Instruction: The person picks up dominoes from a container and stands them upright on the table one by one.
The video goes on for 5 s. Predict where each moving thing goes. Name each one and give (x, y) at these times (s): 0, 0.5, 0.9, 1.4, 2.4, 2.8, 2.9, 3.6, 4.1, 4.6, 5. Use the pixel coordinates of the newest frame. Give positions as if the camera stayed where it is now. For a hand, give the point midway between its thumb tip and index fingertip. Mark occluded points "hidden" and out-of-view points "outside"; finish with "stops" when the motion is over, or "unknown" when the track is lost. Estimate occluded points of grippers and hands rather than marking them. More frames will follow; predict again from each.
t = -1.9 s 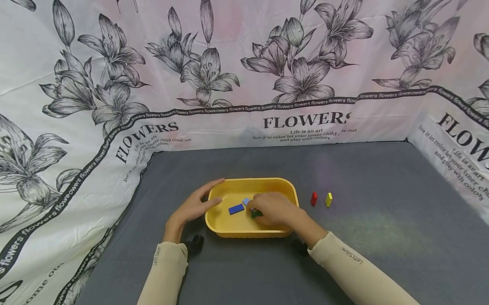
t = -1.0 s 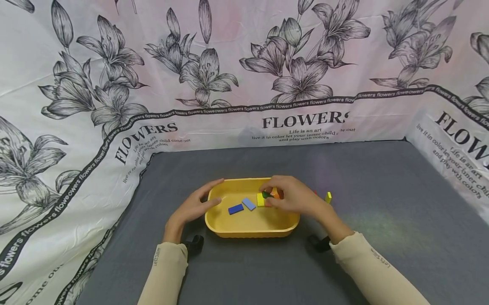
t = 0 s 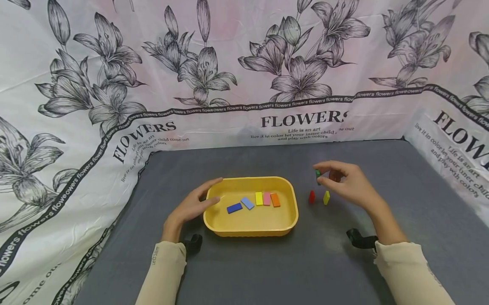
green domino: (319, 176) (334, 183) (336, 190) (334, 196) stops
right hand: (319, 175) (335, 181) (337, 189) (336, 196) (336, 197) (337, 196) (337, 194) (313, 189) (280, 198) (255, 201) (244, 207)

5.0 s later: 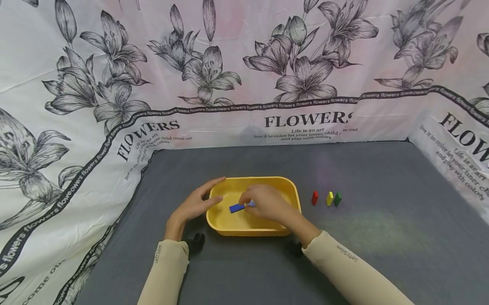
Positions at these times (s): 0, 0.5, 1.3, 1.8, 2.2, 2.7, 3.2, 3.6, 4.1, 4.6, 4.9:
dark blue domino: (237, 208) (234, 208) (232, 209) (234, 210) (236, 207) (241, 202) (244, 195) (251, 191) (268, 185) (308, 175) (325, 173)
right hand: (247, 207) (239, 209) (237, 209) (238, 210) (239, 208) (241, 203) (246, 197) (253, 194) (270, 188) (310, 174) (327, 172)

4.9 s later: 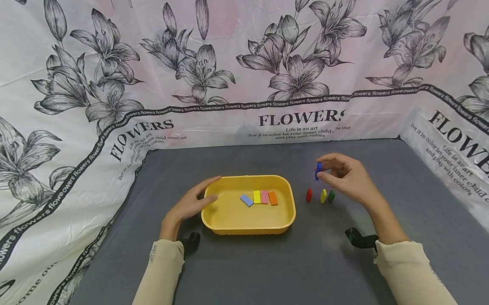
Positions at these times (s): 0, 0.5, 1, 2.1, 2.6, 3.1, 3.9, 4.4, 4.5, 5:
dark blue domino: (319, 170) (337, 172) (344, 179) (340, 196) stops
right hand: (320, 169) (340, 170) (346, 177) (342, 195) (342, 195) (343, 194) (333, 179) (294, 184) (284, 187) (255, 196)

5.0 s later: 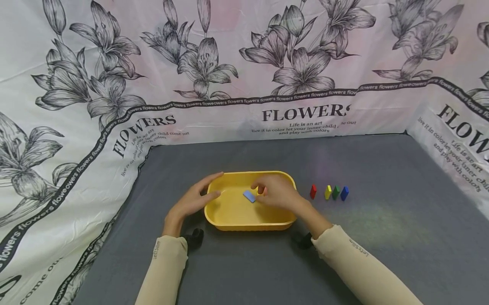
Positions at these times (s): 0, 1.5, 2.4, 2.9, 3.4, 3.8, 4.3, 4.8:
light blue domino: (250, 197) (247, 198) (249, 197) (250, 200) (250, 200) (252, 194) (256, 186) (273, 179)
right hand: (258, 193) (255, 198) (254, 197) (252, 201) (253, 201) (253, 194) (258, 187) (275, 181)

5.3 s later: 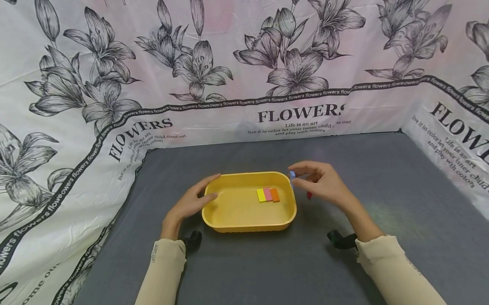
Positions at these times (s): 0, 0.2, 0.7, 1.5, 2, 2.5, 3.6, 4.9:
light blue domino: (292, 176) (304, 174) (331, 169) (350, 179) (349, 187) (349, 191) stops
right hand: (294, 176) (306, 172) (335, 167) (353, 176) (352, 185) (351, 189) (350, 190) (329, 176)

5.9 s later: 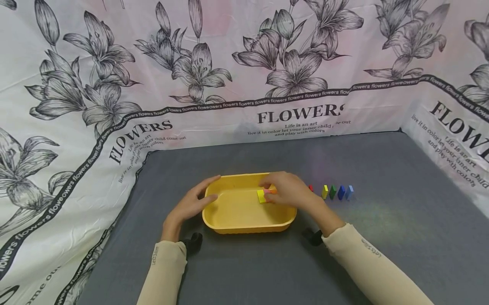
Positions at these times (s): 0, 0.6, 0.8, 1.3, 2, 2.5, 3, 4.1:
yellow domino: (261, 197) (261, 195) (261, 195) (256, 199) (255, 203) (254, 203) (254, 200) (262, 187)
right hand: (266, 192) (264, 198) (264, 197) (261, 200) (257, 203) (258, 204) (256, 199) (265, 188)

